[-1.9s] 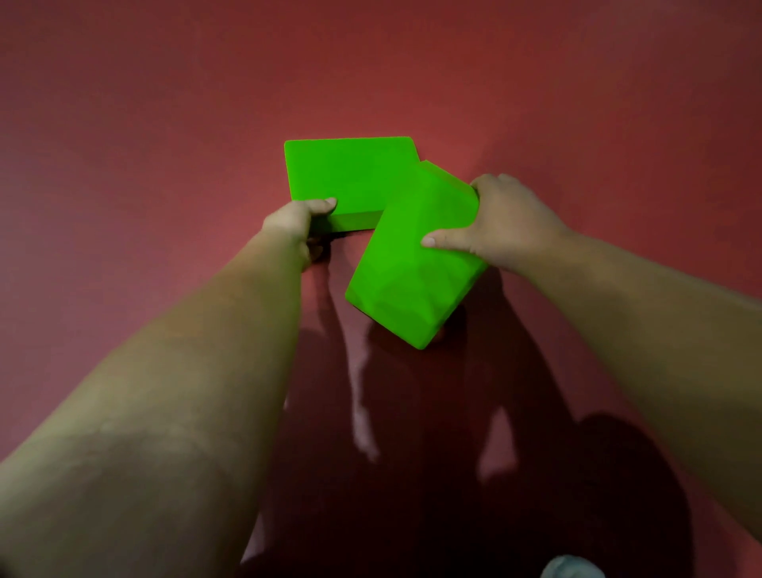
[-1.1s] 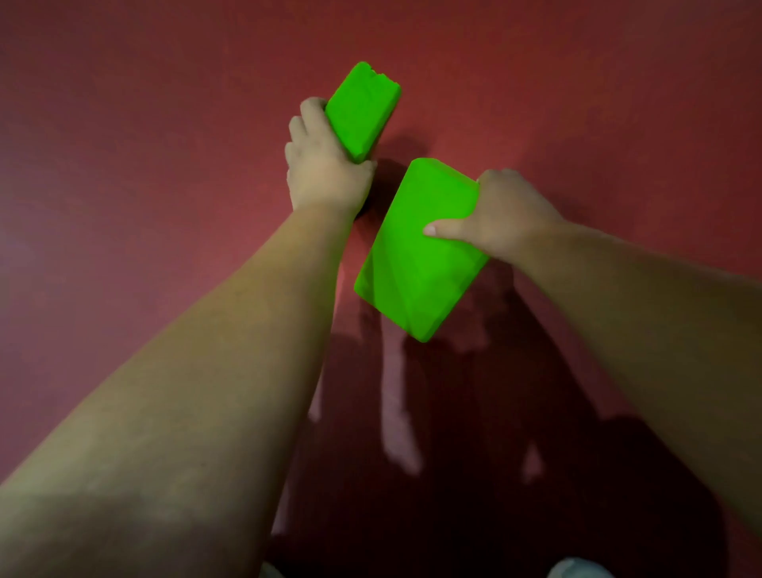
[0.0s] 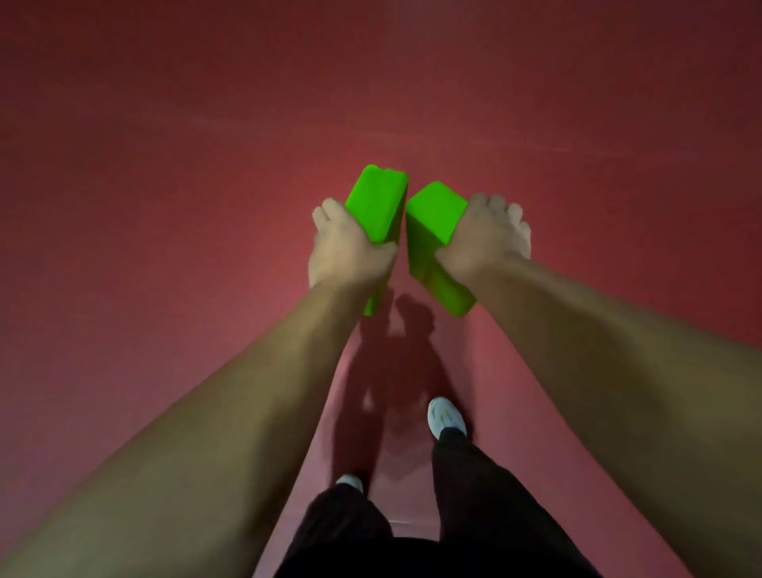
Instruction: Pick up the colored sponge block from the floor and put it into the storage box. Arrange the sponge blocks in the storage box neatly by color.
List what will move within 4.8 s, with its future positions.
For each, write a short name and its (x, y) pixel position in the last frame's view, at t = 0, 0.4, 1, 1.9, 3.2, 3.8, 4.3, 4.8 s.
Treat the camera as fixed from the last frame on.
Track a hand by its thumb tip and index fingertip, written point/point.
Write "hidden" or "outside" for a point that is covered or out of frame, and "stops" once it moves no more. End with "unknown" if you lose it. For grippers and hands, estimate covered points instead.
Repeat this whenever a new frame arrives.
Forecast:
green foam block with chipped corner: (376, 226) outside hidden hidden outside outside hidden outside
green foam block: (439, 244) outside hidden hidden hidden outside outside outside
left hand: (393, 241)/(349, 218) outside unknown
right hand: (438, 251)/(474, 212) outside unknown

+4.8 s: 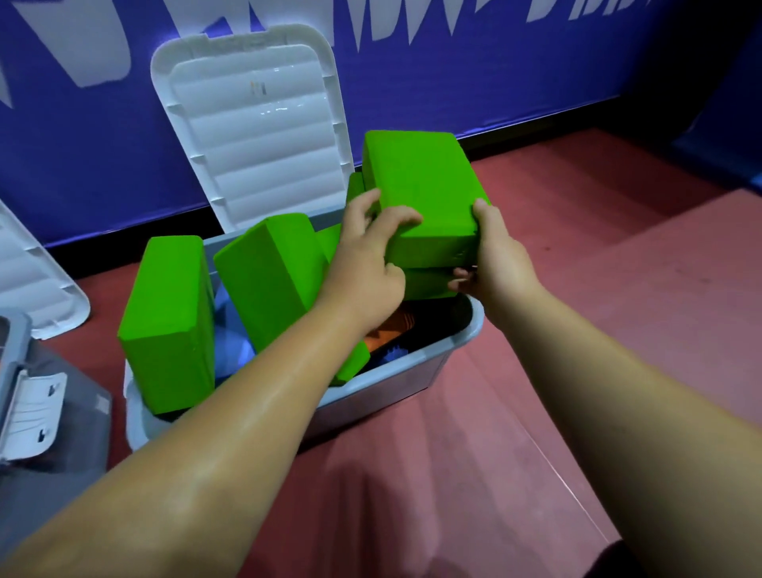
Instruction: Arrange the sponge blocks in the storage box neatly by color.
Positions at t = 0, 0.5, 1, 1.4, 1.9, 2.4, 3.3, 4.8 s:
green foam block with chipped corner: (423, 197) (422, 196) (450, 236) (449, 233) (473, 225) stops
green foam block: (423, 281) (420, 281) (436, 328) (435, 328) (415, 320) stops
green foam block: (169, 322) (169, 322) (169, 322) (169, 322) (169, 322) (169, 324) (67, 255) (117, 307)
green foam block: (280, 280) (280, 280) (280, 280) (280, 280) (280, 280) (273, 307) (225, 255) (93, 233)
left hand: (381, 273)/(418, 223) (392, 230)/(390, 242) (403, 242)/(401, 257) (395, 234)/(387, 255) (300, 219)/(303, 217) (177, 293)/(128, 305) (14, 243)/(38, 270) (22, 269)/(88, 279)
right hand: (474, 203)/(461, 237) (471, 201)/(464, 233) (479, 257)/(501, 275) (475, 222)/(512, 234) (357, 225)/(382, 210) (267, 309)/(316, 263) (242, 224)/(289, 234) (128, 208)/(155, 234)

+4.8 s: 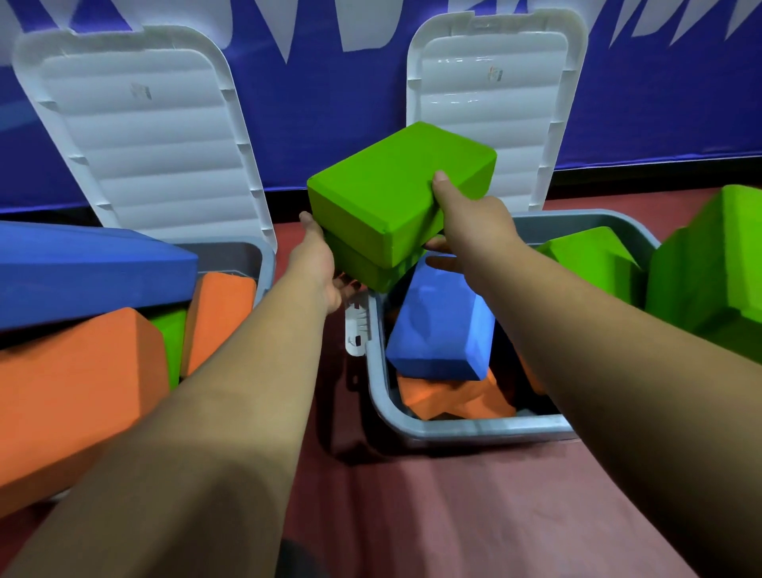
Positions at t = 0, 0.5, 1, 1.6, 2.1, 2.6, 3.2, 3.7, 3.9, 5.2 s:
green foam block with chipped corner: (732, 262) (732, 262) (732, 262) (723, 272) (707, 249) (627, 93) (422, 33) (385, 80) stops
green foam block: (676, 286) (676, 286) (676, 286) (731, 382) (710, 361) (590, 224) (417, 161) (390, 147) stops
green foam block: (371, 265) (386, 256) stops
green foam block: (401, 191) (390, 201) stops
left hand: (306, 209)/(338, 230) (331, 270)/(343, 274) (526, 286)/(516, 308) outside/(724, 320) outside/(737, 295) (720, 80)/(582, 140) outside/(337, 60) (348, 101)/(319, 156) (324, 165)/(337, 180) (547, 314)/(542, 311)
right hand: (436, 172)/(442, 203) (456, 221)/(451, 233) (618, 204)/(593, 224) outside outside outside/(684, 174) (481, 73)/(455, 118) (420, 172)/(429, 150) (436, 184)/(435, 164) (626, 309)/(642, 323)

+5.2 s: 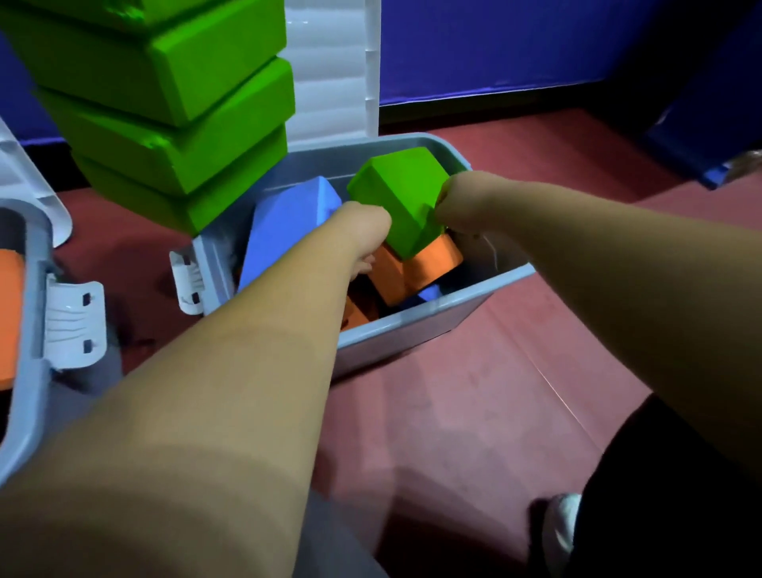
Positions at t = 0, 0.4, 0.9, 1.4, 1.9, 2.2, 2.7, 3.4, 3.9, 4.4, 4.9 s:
green foam block: (400, 198) (411, 198) (466, 118) (480, 133) (481, 139) (436, 175) (439, 169) (494, 87) (461, 118) (464, 119) (450, 144)
orange foam block: (413, 268) (413, 268) (413, 268) (412, 252) (370, 231) (370, 232) (371, 225) (383, 183) (389, 202) (399, 209) (432, 149)
left hand: (380, 228)/(377, 228) (360, 242)/(376, 224) (405, 194)/(414, 128) (420, 249)/(400, 270) (374, 196)/(336, 148) (358, 217)/(320, 155) (376, 194)/(310, 171) (405, 141)/(343, 122) (408, 154)/(355, 167) (412, 162)/(365, 149) (398, 105)/(380, 119)
right hand: (438, 210)/(453, 221) (429, 193)/(448, 197) (449, 158)/(476, 136) (468, 134)/(483, 128) (465, 120)/(485, 136) (430, 161)/(440, 164) (434, 144)/(457, 140) (535, 52)/(530, 100) (503, 118)/(492, 136) (500, 137)/(505, 174) (504, 177)/(503, 226)

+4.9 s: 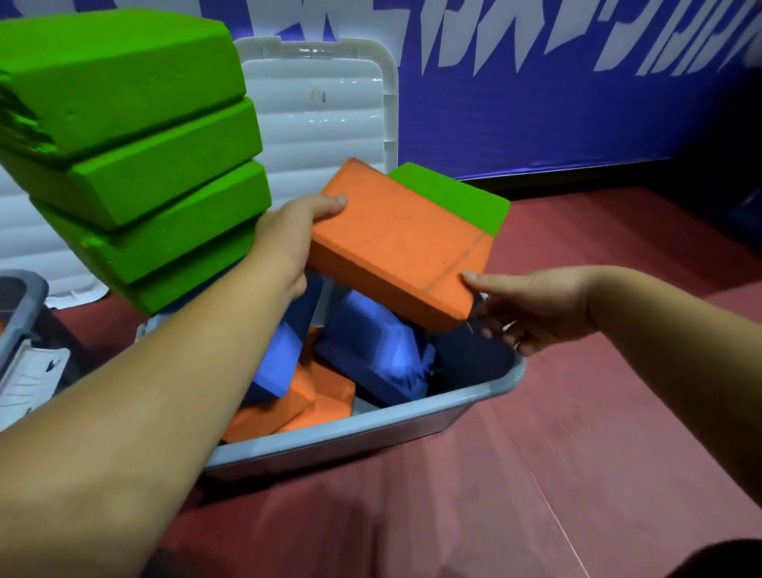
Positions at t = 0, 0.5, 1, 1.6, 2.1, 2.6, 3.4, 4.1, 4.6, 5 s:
orange foam block: (399, 242) (438, 210) (453, 189) stops
blue foam block: (373, 346) (373, 346) (373, 346) (384, 351) (427, 349) (441, 363) (433, 351) (445, 346) (429, 348) (439, 351)
left hand: (346, 204)/(335, 216) (342, 230)/(360, 260) (366, 356)/(355, 347) (357, 338)/(341, 316) (414, 360)/(403, 355) (339, 327)/(341, 335) (316, 308)/(302, 283) (472, 355)/(398, 332) (447, 337)/(420, 345) (413, 335)/(414, 342)
right hand: (464, 280)/(474, 330) (515, 213)/(530, 246) (519, 184)/(505, 218) (478, 293)/(473, 307) (398, 310)/(435, 324) (415, 333)/(438, 310) (428, 267)/(445, 293) (515, 201)/(509, 233) (527, 214)/(500, 255) (421, 345)/(462, 346)

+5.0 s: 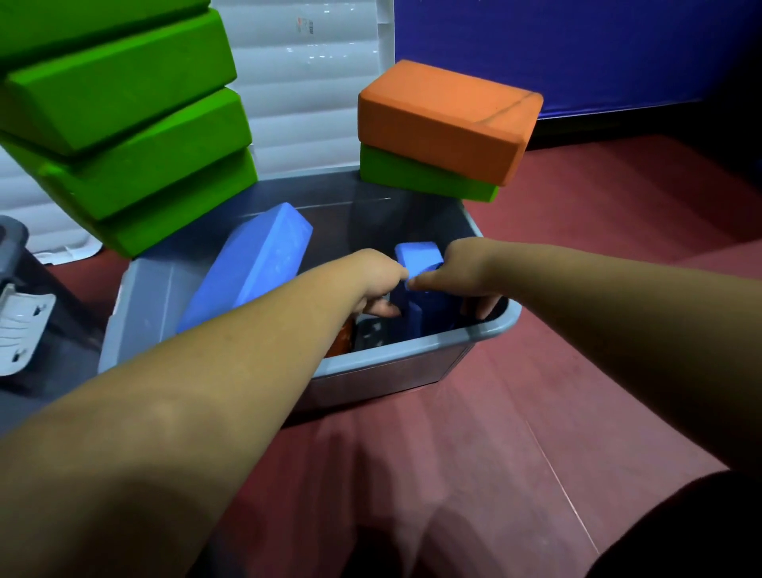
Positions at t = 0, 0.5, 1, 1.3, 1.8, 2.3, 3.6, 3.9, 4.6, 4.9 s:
orange foam block: (449, 122) (449, 122) (449, 122) (449, 122) (449, 122) (450, 120) (453, 241) (456, 242) (452, 266) (453, 266)
blue foam block: (425, 286) (401, 277) (384, 254) (378, 253) (413, 242) stops
left hand: (404, 280)/(405, 287) (346, 243)/(360, 234) (312, 251)/(319, 248) (316, 256)/(323, 256) (359, 222)/(356, 224) (391, 163)/(369, 119) (412, 282)/(398, 289) (414, 293)/(399, 244) (424, 313)/(410, 245) (418, 281)/(425, 272)
right hand: (411, 288)/(455, 290) (390, 273)/(431, 264) (391, 243)/(422, 254) (404, 217)/(416, 219) (473, 204)/(482, 225) (508, 160)/(511, 159) (496, 152)/(499, 181) (482, 154)/(502, 171) (457, 240)/(475, 247) (450, 231)/(455, 199)

